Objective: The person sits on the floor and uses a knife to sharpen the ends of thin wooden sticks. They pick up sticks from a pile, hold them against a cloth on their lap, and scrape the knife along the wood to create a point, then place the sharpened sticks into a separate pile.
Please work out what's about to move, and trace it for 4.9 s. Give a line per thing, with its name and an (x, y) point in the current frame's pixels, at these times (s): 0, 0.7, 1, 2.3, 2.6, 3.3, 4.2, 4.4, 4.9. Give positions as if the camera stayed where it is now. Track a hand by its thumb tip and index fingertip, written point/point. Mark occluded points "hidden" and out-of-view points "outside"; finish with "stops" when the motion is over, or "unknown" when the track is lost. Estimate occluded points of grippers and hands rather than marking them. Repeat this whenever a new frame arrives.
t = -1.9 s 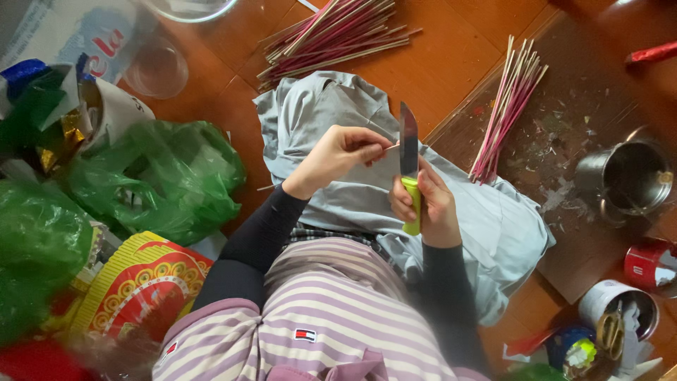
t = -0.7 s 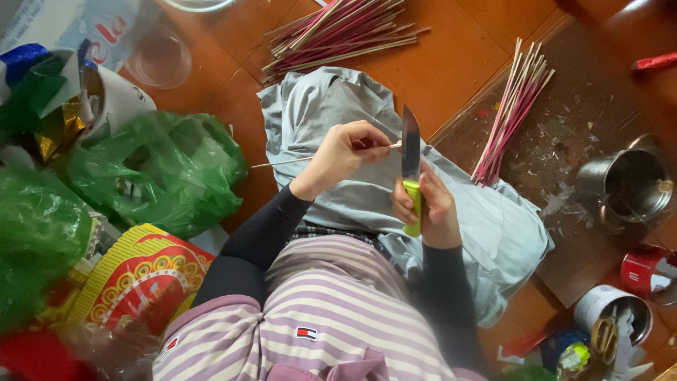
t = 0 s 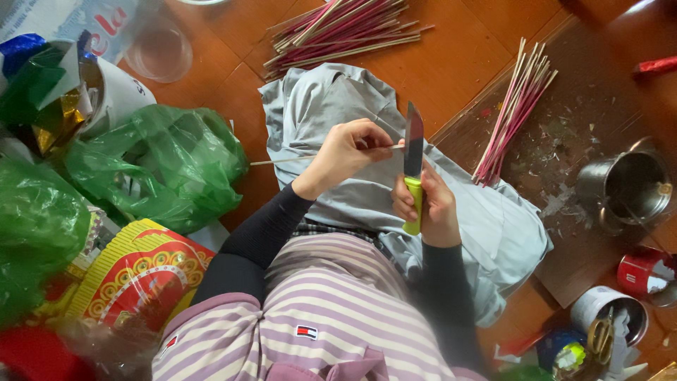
knife with lime-green handle: (413, 169) (414, 171) (414, 171) (433, 164) (448, 165) (460, 169) (451, 171) (454, 185) (426, 204)
thin wooden stick: (328, 156) (332, 156) (332, 156) (367, 187) (381, 203) (389, 205) (371, 201) (354, 183) (347, 170)
left hand: (389, 154)/(387, 146) (389, 154)/(388, 147) (390, 154)/(388, 149) (387, 169)/(396, 172) (399, 184)/(408, 191) (403, 190)/(411, 195) (412, 181)/(416, 190) (405, 177)/(407, 180) (400, 183)/(404, 182)
right hand: (429, 170)/(402, 145) (430, 171)/(403, 146) (430, 169)/(402, 146) (450, 163)/(425, 145) (431, 173)/(425, 169) (437, 173)/(439, 177) (425, 182)/(423, 184) (471, 196)/(431, 170) (447, 207)/(411, 195)

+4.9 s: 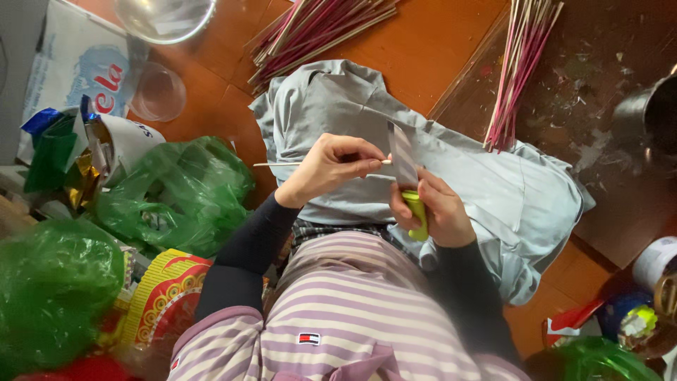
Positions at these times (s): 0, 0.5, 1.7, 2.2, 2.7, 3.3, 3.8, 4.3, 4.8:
knife with lime-green handle: (407, 180) (402, 184) (404, 166) (394, 164) (398, 160) (410, 152) (414, 152) (409, 154) (398, 150)
thin wooden stick: (323, 163) (315, 154) (320, 166) (335, 164) (371, 151) (403, 135) (428, 127) (462, 117) (474, 100)
left hand: (378, 164)/(383, 162) (374, 167)/(377, 164) (379, 159)/(381, 165) (386, 154)/(385, 162) (389, 149)/(385, 163) (385, 143)/(386, 155) (391, 142)/(391, 152) (394, 140)/(391, 154) (394, 136)/(392, 148)
right hand: (427, 178)/(391, 174) (415, 184)/(389, 178) (423, 159)/(392, 134) (407, 157)/(384, 137) (409, 154)/(384, 135) (426, 140)/(396, 121) (430, 137)/(399, 120) (423, 141)/(391, 128) (410, 139)/(384, 122)

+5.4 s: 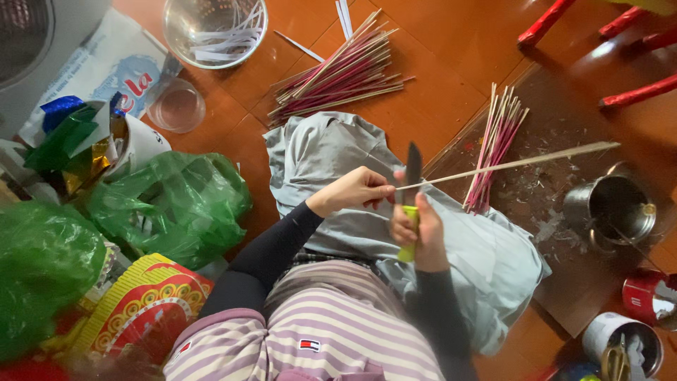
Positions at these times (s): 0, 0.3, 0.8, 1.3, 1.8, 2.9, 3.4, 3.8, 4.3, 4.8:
knife with lime-green handle: (410, 202) (401, 202) (375, 218) (390, 208) (476, 196) (491, 193) (460, 209) (428, 228) (413, 232) (413, 231)
thin wooden stick: (497, 167) (499, 161) (466, 160) (396, 79) (486, 115) hidden hidden hidden hidden hidden
thin wooden stick: hidden hidden hidden hidden hidden (377, 105) (369, 210) (350, 206) (342, 207) (340, 205)
left hand: (395, 190)/(388, 203) (399, 187)/(395, 193) (404, 186)/(400, 185) (393, 137)/(393, 134) (396, 144)/(393, 136) (395, 104)/(397, 102) (401, 208)/(405, 203) (396, 200)/(399, 202) (391, 205)/(396, 204) (392, 205)/(394, 208)
right hand: (425, 192)/(398, 176) (413, 194)/(392, 183) (377, 201)/(368, 215) (397, 198)/(373, 200) (470, 191)/(466, 195) (477, 185)/(473, 189) (436, 206)/(435, 209) (446, 230)/(421, 203) (429, 233)/(405, 213) (426, 230)/(402, 208)

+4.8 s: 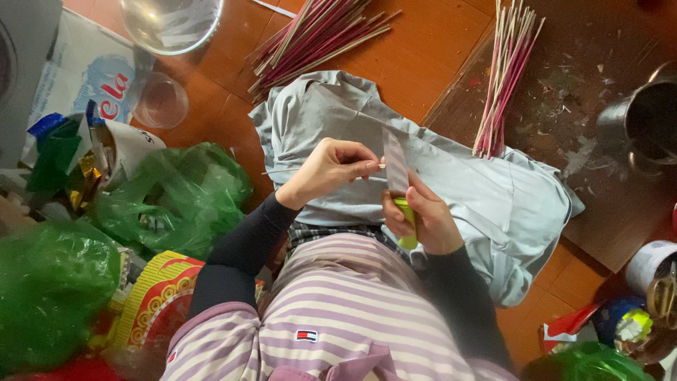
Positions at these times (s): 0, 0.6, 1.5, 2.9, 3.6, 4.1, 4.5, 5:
knife with lime-green handle: (399, 189) (391, 190) (398, 181) (420, 176) (402, 177) (413, 176) stops
thin wooden stick: (319, 176) (303, 164) (326, 185) (407, 171) (434, 166) (452, 164) (469, 165) (494, 161)
left hand: (374, 165)/(378, 167) (370, 173)/(374, 173) (382, 172)/(382, 176) (382, 180)/(387, 176) (387, 179)/(388, 180) stops
right hand: (411, 187)/(385, 167) (405, 185)/(390, 176) (414, 174)/(394, 166) (438, 178)/(414, 157) (420, 176)/(392, 163) (426, 174)/(397, 159) (432, 174)/(402, 163) (430, 175)/(400, 165)

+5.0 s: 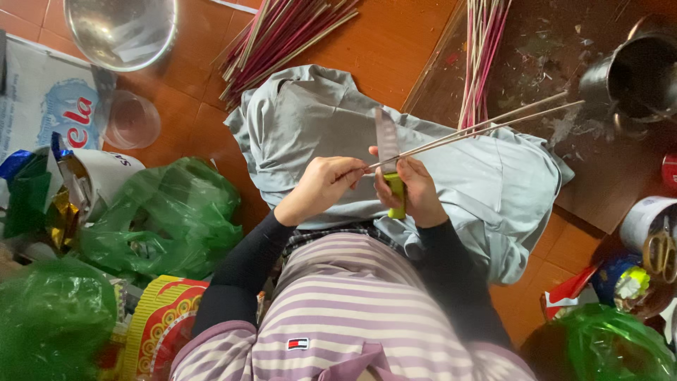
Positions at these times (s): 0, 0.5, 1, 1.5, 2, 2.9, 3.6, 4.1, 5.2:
knife with lime-green handle: (389, 164) (391, 162) (387, 157) (376, 157) (346, 184) (460, 126) (481, 127) (469, 116) (442, 130)
thin wooden stick: (465, 132) (472, 119) (463, 111) (473, 93) (409, 55) (457, 29) hidden hidden hidden
thin wooden stick: hidden hidden hidden hidden hidden hidden hidden (330, 91) (307, 183)
left hand: (360, 172)/(365, 169) (360, 173)/(365, 171) (357, 167)/(362, 165) (354, 145)/(351, 136) (351, 146)/(351, 141) (356, 74)/(354, 66) (317, 46)/(316, 44) (356, 89)/(360, 85) (365, 152)/(375, 143)
right hand: (404, 157)/(374, 150) (399, 156)/(371, 148) (401, 150)/(369, 142) (379, 148)/(367, 155) (340, 168)/(339, 183) (449, 125)/(448, 129) (473, 121)/(478, 122) (447, 115)/(444, 113) (417, 130)/(416, 132)

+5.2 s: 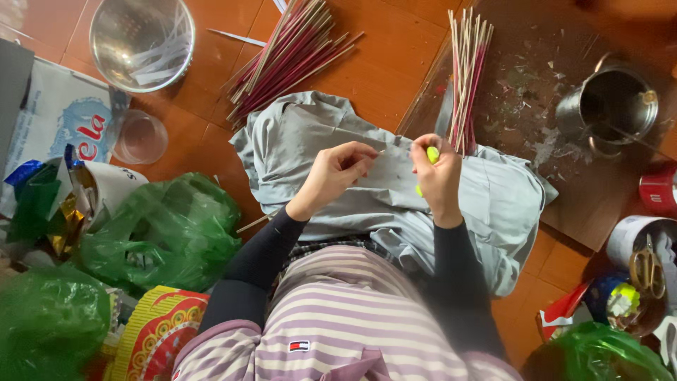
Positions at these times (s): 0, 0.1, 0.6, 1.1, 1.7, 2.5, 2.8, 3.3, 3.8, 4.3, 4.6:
knife with lime-green handle: (436, 146) (434, 144) (384, 175) (398, 146) (384, 166) (378, 184) (377, 190) (381, 201) (379, 197) (391, 196) (398, 190)
thin wooden stick: (311, 190) (312, 190) (288, 174) (273, 175) (292, 169) (294, 170) (290, 168) (285, 174) (288, 190) (292, 197) (306, 197)
left hand: (366, 164)/(375, 156) (364, 162)/(374, 154) (355, 164)/(364, 151) (353, 165)/(356, 156) (344, 150)/(352, 146) (354, 166)/(356, 164) (353, 179)/(356, 173) (356, 194)/(360, 186) (363, 194)/(363, 188) (371, 194)/(368, 191) (361, 193)/(365, 189)
right hand: (413, 146)/(412, 147) (417, 142)/(419, 130) (391, 173)/(375, 148) (396, 142)/(390, 126) (393, 160)/(373, 141) (387, 183)/(367, 170) (389, 196)/(376, 179) (394, 204)/(379, 188) (392, 194)/(368, 174) (406, 190)/(379, 171) (406, 182)/(392, 161)

